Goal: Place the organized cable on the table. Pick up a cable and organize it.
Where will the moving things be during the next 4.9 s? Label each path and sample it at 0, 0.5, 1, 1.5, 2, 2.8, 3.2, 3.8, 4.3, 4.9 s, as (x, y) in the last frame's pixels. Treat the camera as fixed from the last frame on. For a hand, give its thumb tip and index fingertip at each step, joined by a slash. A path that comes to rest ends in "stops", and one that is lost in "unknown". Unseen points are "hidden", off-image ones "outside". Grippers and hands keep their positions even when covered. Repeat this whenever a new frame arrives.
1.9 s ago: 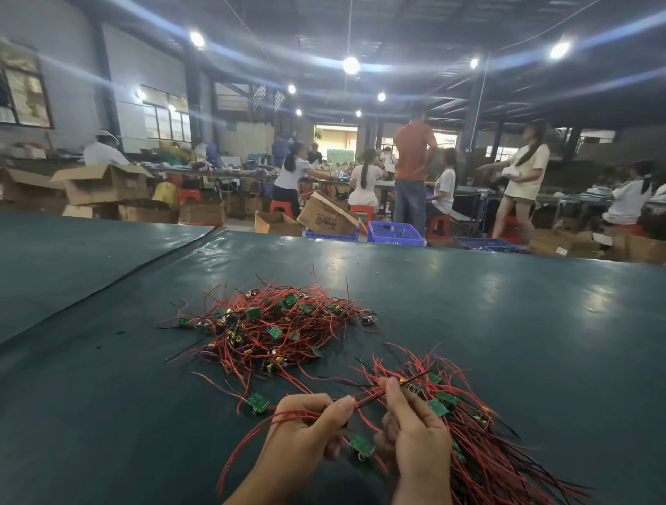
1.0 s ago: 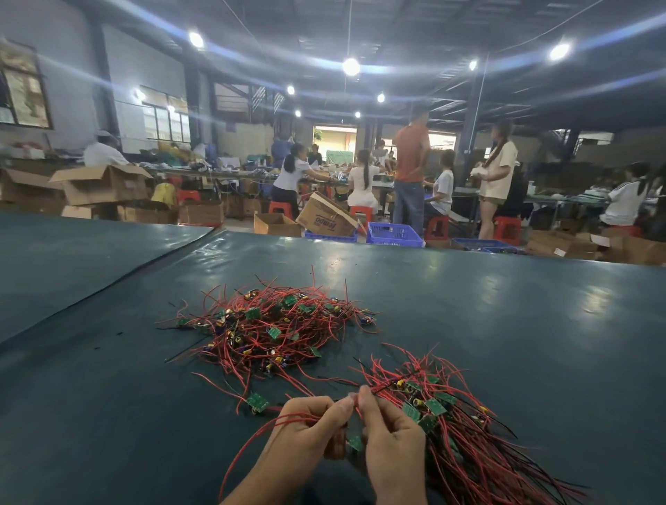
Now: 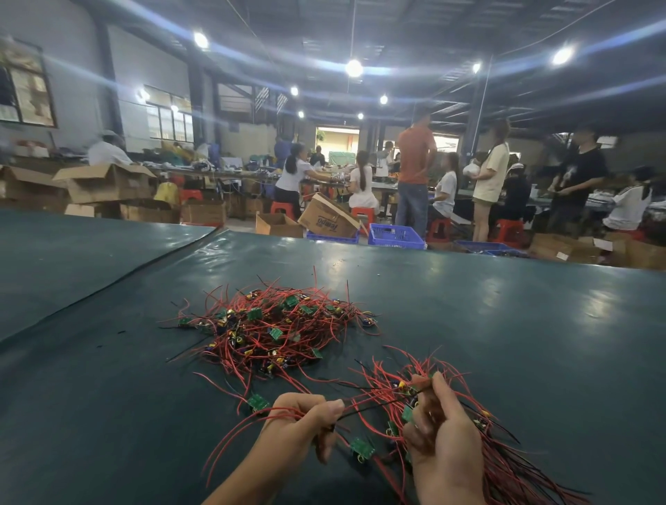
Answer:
red and black wired cable with small green circuit board: (325, 420) (336, 425) (365, 412) (420, 406) hidden hidden hidden hidden hidden hidden
red and black wired cable with small green circuit board: (258, 403) (258, 403) (258, 403) (269, 388) (278, 376) (337, 410) (338, 410) (344, 411) (331, 387) (351, 401)
left hand: (346, 406)/(332, 444) (338, 389)/(357, 429) (300, 359)/(312, 421) (284, 401)/(292, 377) (292, 376)/(292, 364) (345, 420)/(344, 400) (333, 386)/(349, 428) (344, 403)/(336, 418) (327, 378)/(319, 403) (346, 391)/(339, 411)
right hand: (431, 372)/(409, 381) (353, 393)/(318, 423) (382, 391)/(351, 428) (458, 399)/(424, 381) (410, 385)/(369, 406) (350, 398)/(334, 411) (358, 395)/(336, 407) (353, 390)/(336, 403) (405, 368)/(393, 365) (364, 379)/(351, 378)

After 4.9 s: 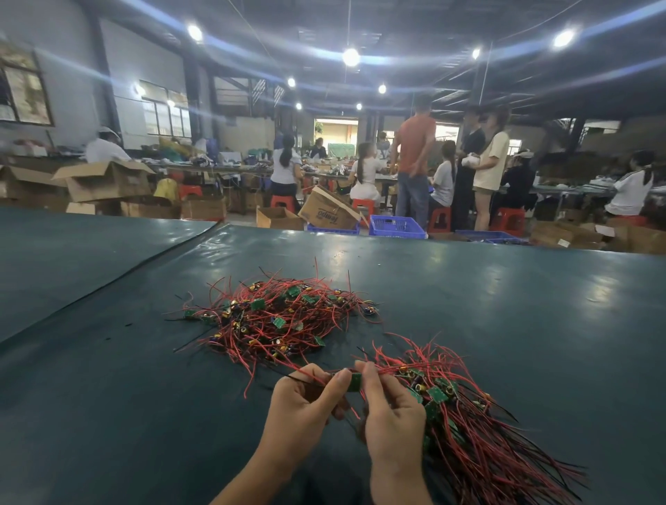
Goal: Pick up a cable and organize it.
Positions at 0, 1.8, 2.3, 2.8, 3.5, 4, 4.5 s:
red and black wired cable with small green circuit board: (353, 382) hidden (325, 384) (331, 390) (336, 401) (399, 378) (408, 375)

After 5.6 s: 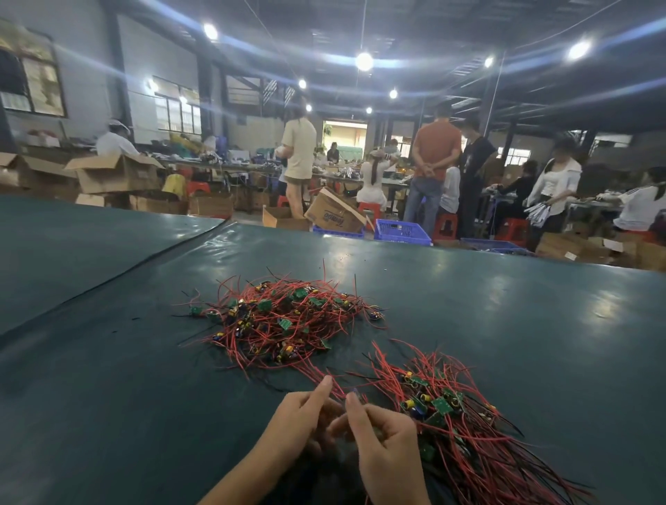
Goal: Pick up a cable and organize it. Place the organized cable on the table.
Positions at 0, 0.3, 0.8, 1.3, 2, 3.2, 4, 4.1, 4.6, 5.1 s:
red and black wired cable with small green circuit board: (335, 416) (350, 380) (343, 392) (339, 381) (339, 409) (347, 407) (348, 417) (349, 417) (333, 406) (348, 421)
left hand: (332, 373)/(345, 421) (340, 382)/(342, 373) (332, 385)/(329, 379) (329, 376)/(334, 365) (332, 367)/(331, 383) (346, 404)/(345, 406) (367, 408)/(357, 434) (368, 410)/(358, 434) (354, 400)/(343, 423) (369, 412)/(360, 434)
right hand: (347, 395)/(328, 431) (346, 391)/(332, 438) (392, 378)/(346, 397) (384, 376)/(370, 361) (368, 377)/(364, 415) (354, 386)/(340, 405) (368, 381)/(345, 392) (380, 377)/(357, 386) (396, 370)/(376, 373) (400, 373)/(384, 380)

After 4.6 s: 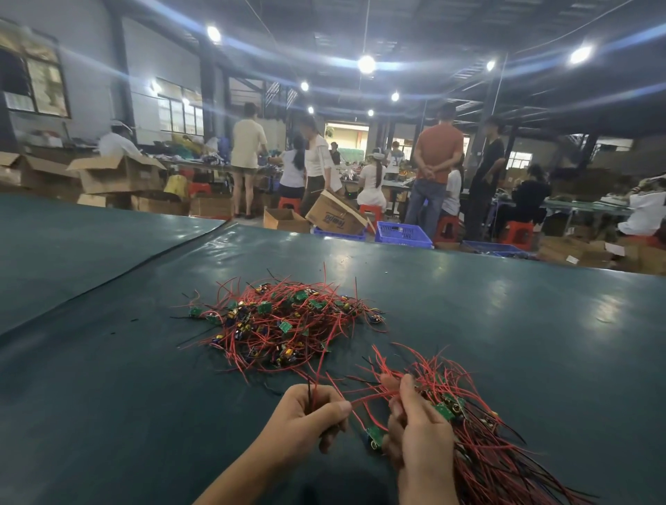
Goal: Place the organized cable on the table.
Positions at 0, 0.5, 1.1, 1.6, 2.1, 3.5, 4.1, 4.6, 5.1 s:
red and black wired cable with small green circuit board: (333, 412) (348, 428) (324, 389) (331, 418) (345, 392) (330, 393) (321, 388) (348, 424) (391, 398)
left hand: (354, 406)/(343, 430) (370, 419)/(360, 442) (329, 378)/(337, 379) (63, 337)/(91, 332) (343, 432)/(349, 426) (352, 395)/(332, 421) (339, 389)/(321, 412) (355, 388)/(341, 451) (320, 357)/(312, 403)
right hand: (398, 376)/(376, 379) (401, 379)/(385, 386) (406, 375)/(370, 375) (338, 396)/(323, 423) (367, 391)/(359, 414) (422, 367)/(403, 372) (417, 372)/(397, 374) (355, 389)/(328, 451) (404, 380)/(380, 432)

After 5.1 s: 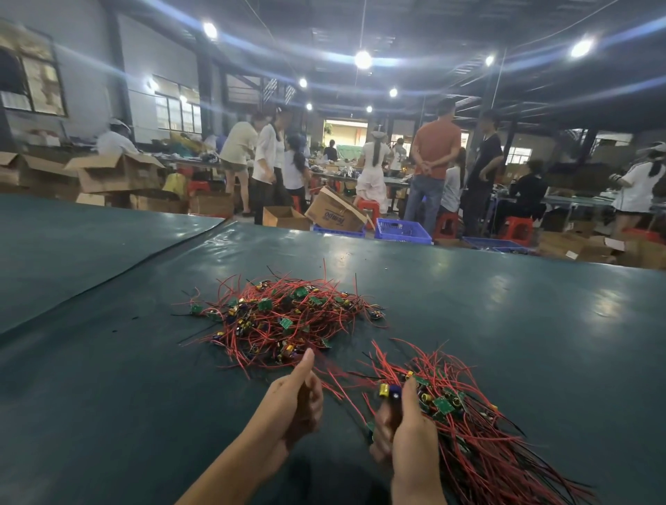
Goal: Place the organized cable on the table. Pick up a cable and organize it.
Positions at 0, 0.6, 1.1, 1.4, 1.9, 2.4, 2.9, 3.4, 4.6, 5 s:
red and black wired cable with small green circuit board: hidden hidden hidden (286, 329) (292, 367) (348, 383) (357, 400) (356, 389) (341, 401) (337, 394)
left hand: (319, 351)/(312, 397) (281, 366)/(273, 337) (281, 345)/(280, 316) (295, 333)/(292, 319) (305, 357)/(302, 360) (358, 389)/(356, 378) (361, 397)/(348, 407) (351, 373)/(344, 390) (375, 384)/(360, 428) (370, 384)/(352, 427)
right hand: (404, 374)/(380, 424) (457, 380)/(400, 367) (409, 377)/(365, 379) (392, 383)/(352, 387) (370, 388)/(350, 416) (357, 392)/(350, 382) (368, 392)/(356, 402) (377, 383)/(362, 390) (383, 374)/(368, 392) (425, 370)/(407, 370)

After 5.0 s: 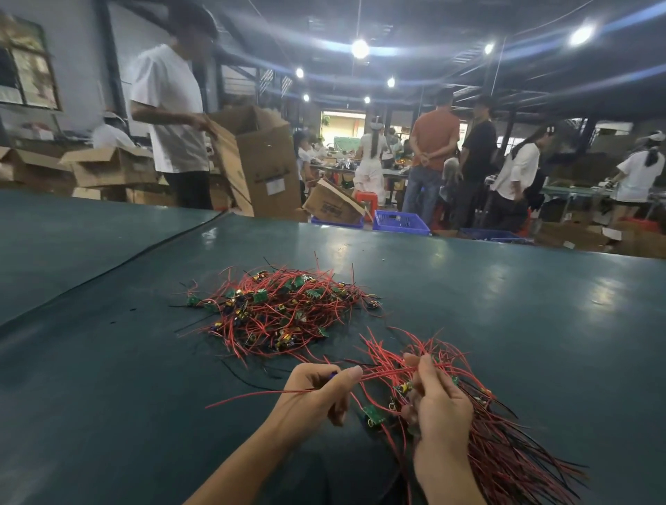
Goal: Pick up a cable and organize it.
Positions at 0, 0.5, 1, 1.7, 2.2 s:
red and black wired cable with small green circuit board: (332, 379) (328, 355) (352, 388) (360, 390) (359, 394)
left hand: (363, 368)/(346, 410) (327, 343)/(330, 359) (354, 357)/(370, 393) (362, 367)/(356, 398) (366, 379)/(362, 404)
right hand: (419, 355)/(401, 356) (415, 355)/(389, 355) (369, 363)/(333, 378) (358, 376)/(349, 382) (359, 376)/(345, 383)

